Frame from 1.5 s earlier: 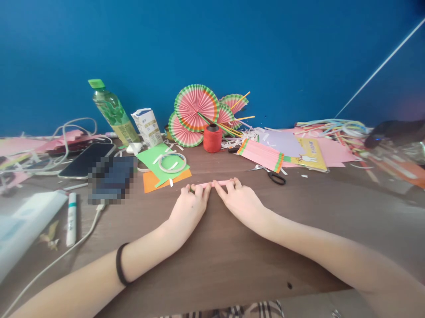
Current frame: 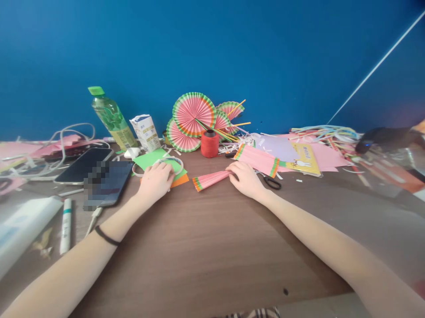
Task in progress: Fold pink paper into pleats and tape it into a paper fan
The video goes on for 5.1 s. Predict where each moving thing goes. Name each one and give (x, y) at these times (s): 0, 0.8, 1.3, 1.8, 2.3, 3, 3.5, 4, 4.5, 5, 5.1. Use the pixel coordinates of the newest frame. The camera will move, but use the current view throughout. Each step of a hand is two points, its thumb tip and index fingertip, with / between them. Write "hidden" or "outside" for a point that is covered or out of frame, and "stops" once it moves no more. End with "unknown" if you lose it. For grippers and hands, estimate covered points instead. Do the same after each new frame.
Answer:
white tape roll: (170, 166) (203, 173) (199, 178) (197, 178) (194, 178) (193, 177) (193, 177) (178, 166) (174, 173) stops
strip of white tape: hidden hidden hidden hidden hidden hidden hidden (216, 174) (206, 158) (205, 160) (204, 163)
left hand: (173, 175)/(172, 176) (203, 184)/(205, 182) (204, 190)/(211, 177) (199, 189)/(206, 183) (197, 188)/(201, 186) (195, 183)/(205, 178) (195, 182)/(204, 178) (182, 171)/(189, 168) (197, 184)/(197, 175) (199, 188)/(206, 185) (201, 189)/(206, 187)
right hand: (231, 174)/(226, 173) (218, 190)/(207, 171) (219, 189)/(208, 170) (218, 186)/(215, 179) (215, 188)/(220, 189) (215, 188)/(219, 189) (216, 189)/(220, 191) (221, 182)/(225, 185) (216, 185)/(211, 166) (218, 185)/(210, 168) (218, 187)/(210, 170)

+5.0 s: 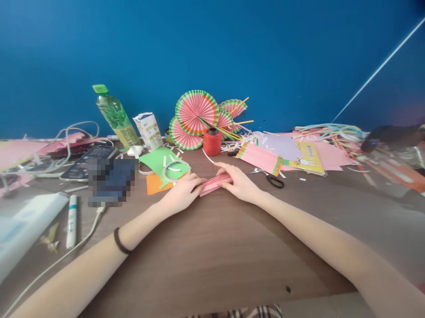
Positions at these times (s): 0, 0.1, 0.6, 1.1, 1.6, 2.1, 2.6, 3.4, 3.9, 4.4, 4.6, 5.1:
strip of white tape: (208, 157) (206, 160) (206, 163) (212, 167) (213, 185) (213, 188) (213, 190) (211, 192) (212, 192) (215, 185) (213, 187) (213, 189)
left hand: (202, 185)/(208, 183) (203, 187)/(208, 185) (210, 196)/(210, 187) (207, 187)/(209, 192) (213, 188)/(214, 191) (214, 196)/(218, 191) (214, 199)/(219, 191) (213, 199)/(219, 194) (214, 200)/(219, 197) (215, 196)/(219, 196) (214, 194)/(218, 194) (215, 197)/(220, 192)
right hand: (220, 183)/(213, 165) (220, 185)/(212, 168) (221, 186)/(213, 169) (225, 173)/(229, 171) (215, 184)/(223, 177) (218, 183)/(219, 173) (215, 186)/(218, 175) (215, 187)/(221, 176) (215, 187)/(220, 177) (211, 194)/(217, 181) (217, 183)/(219, 176) (218, 182)/(220, 177)

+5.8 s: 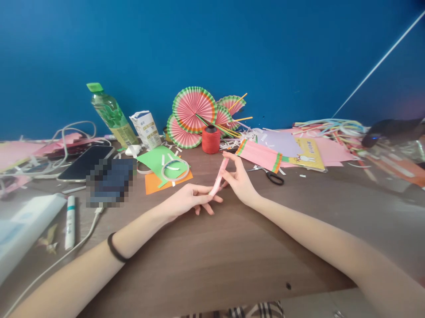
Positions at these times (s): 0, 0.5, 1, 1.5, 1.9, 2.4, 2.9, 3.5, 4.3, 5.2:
white tape roll: (175, 170) (175, 170) (173, 165) (198, 173) (197, 174) (194, 173) (199, 175) (196, 174) stops
left hand: (215, 198)/(223, 189) (194, 173)/(194, 175) (180, 171)/(179, 172) (204, 187)/(206, 177) (203, 186)/(207, 173) (200, 183)/(206, 176) (202, 184)/(206, 188) (199, 179)/(202, 185) (198, 180)/(200, 188) (198, 176)/(201, 183)
right hand: (222, 171)/(223, 154) (225, 171)/(225, 161) (230, 173)/(227, 165) (219, 186)/(205, 168) (220, 187)/(203, 169) (220, 188)/(201, 180) (216, 182)/(218, 180) (217, 182)/(222, 184) (217, 180)/(225, 182) (217, 175)/(225, 178)

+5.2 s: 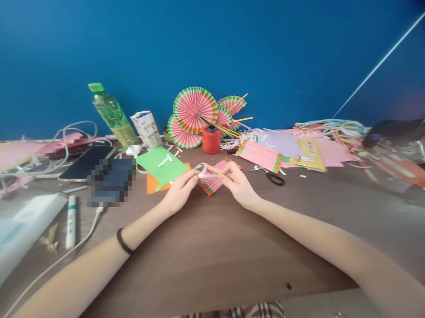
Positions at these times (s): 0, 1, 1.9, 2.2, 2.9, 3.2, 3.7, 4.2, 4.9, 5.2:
pleated pink paper with green and orange edges: (218, 177) (217, 177) (212, 182) (212, 184) (214, 200) (212, 194) (213, 195) stops
white tape roll: (198, 171) (180, 173) (177, 170) stops
strip of white tape: hidden (218, 140) (213, 140) (216, 139) (215, 157) (215, 165) (216, 182) (217, 184) hidden hidden
left hand: (198, 176)/(202, 182) (187, 172)/(186, 172) (209, 191)/(213, 189) (208, 188)/(208, 198) (219, 203)/(225, 192) (215, 199)/(219, 183) (219, 200)/(219, 182) (219, 202)/(216, 180) (219, 200)/(215, 188) (221, 200)/(219, 192)
right hand: (218, 175)/(225, 178) (234, 178)/(222, 152) (225, 176)/(216, 151) (223, 170)/(221, 149) (218, 177)/(217, 160) (226, 165)/(230, 164) (220, 183)/(224, 174) (217, 180)/(223, 173) stops

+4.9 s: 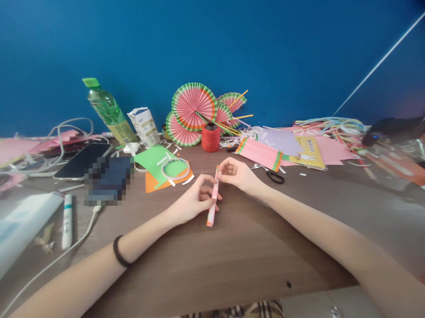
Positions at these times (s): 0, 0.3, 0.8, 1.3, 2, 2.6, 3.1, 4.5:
pleated pink paper with green and orange edges: (214, 194) (214, 195) (215, 196) (214, 198) (216, 197) (203, 188) (200, 190) (203, 196)
white tape roll: (175, 168) (175, 168) (175, 168) (175, 168) (175, 168) (175, 168) (182, 166) (202, 177)
left hand: (219, 199)/(215, 187) (221, 199)/(218, 191) (220, 200)/(219, 191) (220, 201)/(220, 192) (220, 202)/(221, 194) (194, 174)/(199, 171) (186, 172)/(188, 174) (204, 185)/(202, 191)
right hand: (217, 179)/(221, 172) (217, 178)/(221, 172) (220, 172)/(221, 173) (220, 175)/(220, 177) (221, 170)/(222, 158) (222, 173)/(221, 164) (224, 172)/(215, 169) (213, 183)/(212, 187)

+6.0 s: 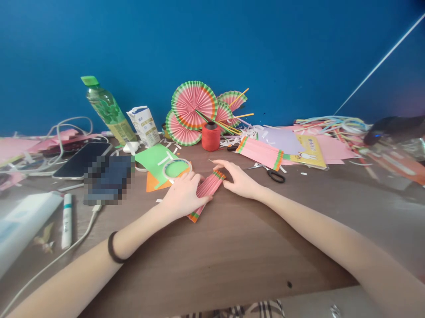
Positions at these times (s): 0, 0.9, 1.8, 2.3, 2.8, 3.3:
pleated pink paper with green and orange edges: (207, 192) (201, 190) (183, 216) stops
left hand: (208, 196)/(204, 185) (201, 195)/(206, 187) (211, 187)/(212, 197) (215, 190)/(216, 200) stops
right hand: (226, 182)/(213, 163) (218, 182)/(212, 164) (214, 181)/(218, 185) (216, 185)/(220, 186) stops

